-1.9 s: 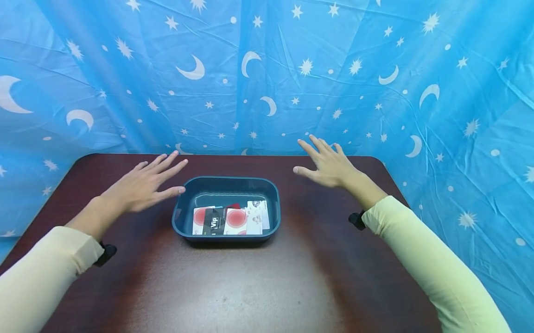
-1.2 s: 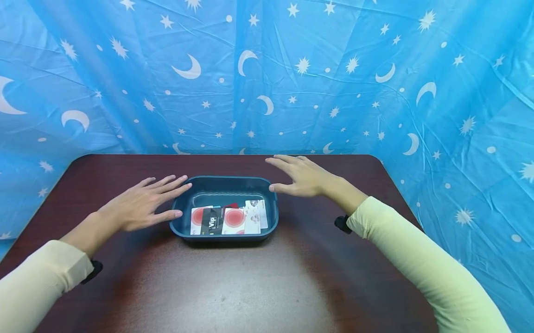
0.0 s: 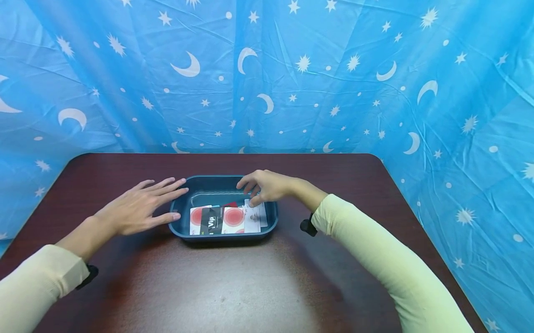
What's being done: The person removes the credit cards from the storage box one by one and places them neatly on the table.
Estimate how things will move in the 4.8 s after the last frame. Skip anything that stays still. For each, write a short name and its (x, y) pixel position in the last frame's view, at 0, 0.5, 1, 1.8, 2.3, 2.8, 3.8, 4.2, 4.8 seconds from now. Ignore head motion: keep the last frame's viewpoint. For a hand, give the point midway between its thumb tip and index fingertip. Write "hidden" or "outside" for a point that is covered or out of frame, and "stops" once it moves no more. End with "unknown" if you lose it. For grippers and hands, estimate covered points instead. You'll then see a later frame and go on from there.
white card with red circle: (234, 220) (234, 220) (234, 220) (234, 220) (234, 219) (235, 218) (244, 210) (249, 192) (270, 162)
right hand: (237, 198) (235, 204) (230, 205) (226, 207) (226, 207) (227, 208) (239, 196) (251, 180) (274, 155)

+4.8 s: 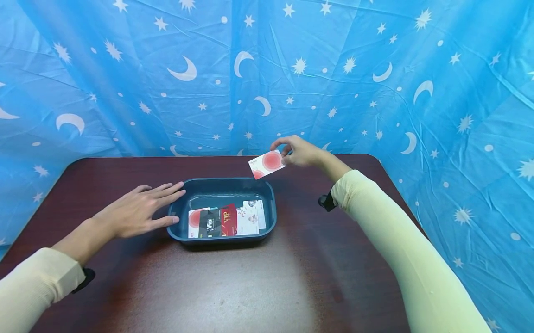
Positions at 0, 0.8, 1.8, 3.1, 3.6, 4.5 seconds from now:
white card with red circle: (267, 164) (284, 172) (286, 178) stops
right hand: (270, 157) (288, 165) (291, 174) (290, 176) (290, 175) (257, 159)

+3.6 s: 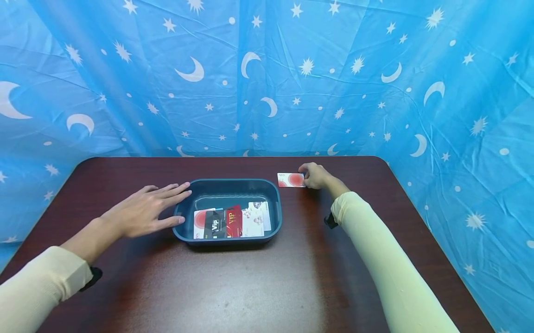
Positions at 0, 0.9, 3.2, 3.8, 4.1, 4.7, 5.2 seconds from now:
white card with gray illustration: (253, 222) (253, 222) (253, 222) (254, 222) (254, 221) (257, 211) (269, 187)
right hand: (296, 176) (263, 160) (237, 212) (240, 211) (241, 211) (247, 197) (262, 171)

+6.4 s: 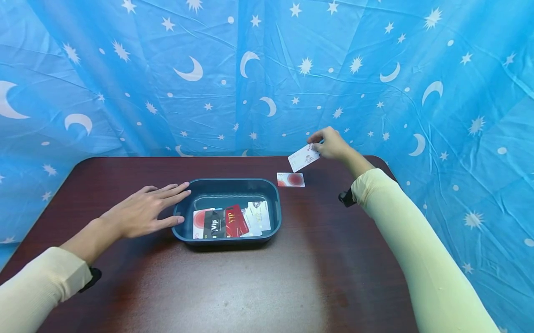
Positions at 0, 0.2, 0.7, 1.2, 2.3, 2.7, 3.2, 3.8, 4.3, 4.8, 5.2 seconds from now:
white card with gray illustration: (304, 157) (309, 160) (316, 169) (321, 176) (319, 178) stops
right hand: (305, 143) (310, 146) (318, 156) (325, 164) (325, 172) (324, 173) (324, 174) (321, 175) (322, 175) (320, 169) (295, 158)

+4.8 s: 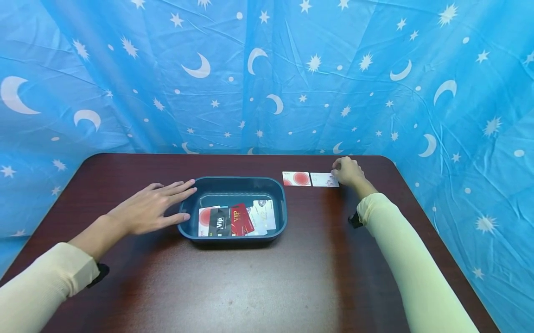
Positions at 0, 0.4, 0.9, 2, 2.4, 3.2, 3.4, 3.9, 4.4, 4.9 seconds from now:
red VIP card: (241, 220) (241, 220) (241, 220) (241, 220) (241, 220) (239, 221) (237, 221) (235, 220) (241, 212) (249, 198)
right hand: (327, 169) (302, 157) (257, 172) (228, 201) (227, 205) (222, 208) (224, 206) (223, 207) (230, 197) (244, 184)

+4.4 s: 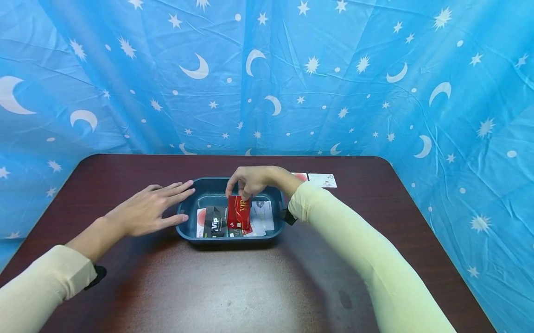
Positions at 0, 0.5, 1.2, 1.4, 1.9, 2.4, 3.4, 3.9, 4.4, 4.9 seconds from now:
red VIP card: (239, 213) (248, 199) (262, 182) (271, 179) (289, 173) (300, 180) (301, 194) stops
right hand: (229, 198) (243, 185) (265, 173) (274, 170) (294, 166) (303, 172) (303, 189) stops

